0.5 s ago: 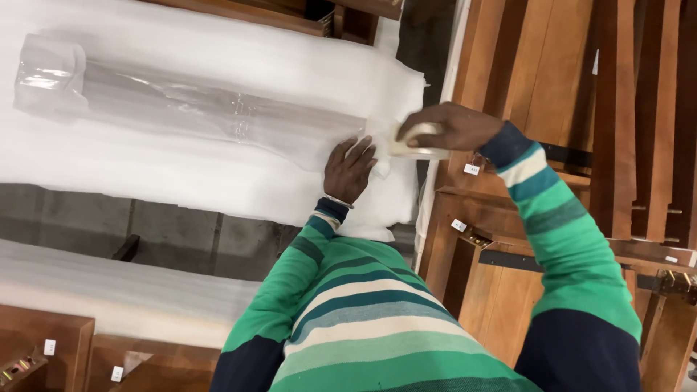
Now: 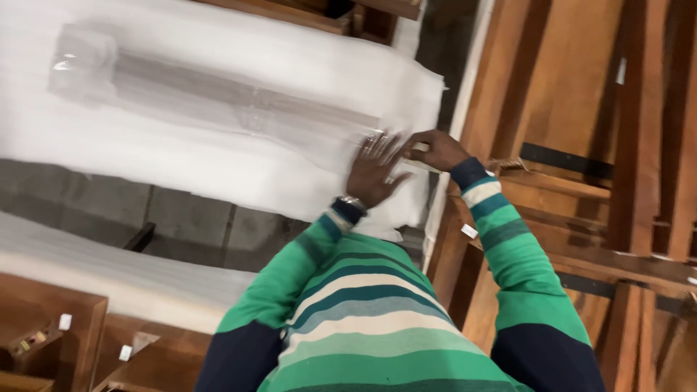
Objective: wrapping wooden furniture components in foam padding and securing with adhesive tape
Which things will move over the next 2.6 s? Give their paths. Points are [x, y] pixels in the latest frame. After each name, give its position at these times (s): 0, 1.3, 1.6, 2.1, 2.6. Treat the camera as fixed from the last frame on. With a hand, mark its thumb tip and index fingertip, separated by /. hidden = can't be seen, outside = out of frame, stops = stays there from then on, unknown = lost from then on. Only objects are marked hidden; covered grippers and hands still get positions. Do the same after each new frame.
roll of clear adhesive tape: hidden [415, 185] [422, 175] [435, 186] [453, 233]
left hand: [400, 169]/[392, 146] [409, 157]/[404, 154] [405, 154]/[402, 154] [406, 150]/[405, 152] [402, 187]/[386, 173]
right hand: [405, 155]/[408, 152] [407, 166]/[407, 159] [413, 167]/[412, 161] [410, 179]/[411, 177] [461, 246]/[467, 240]

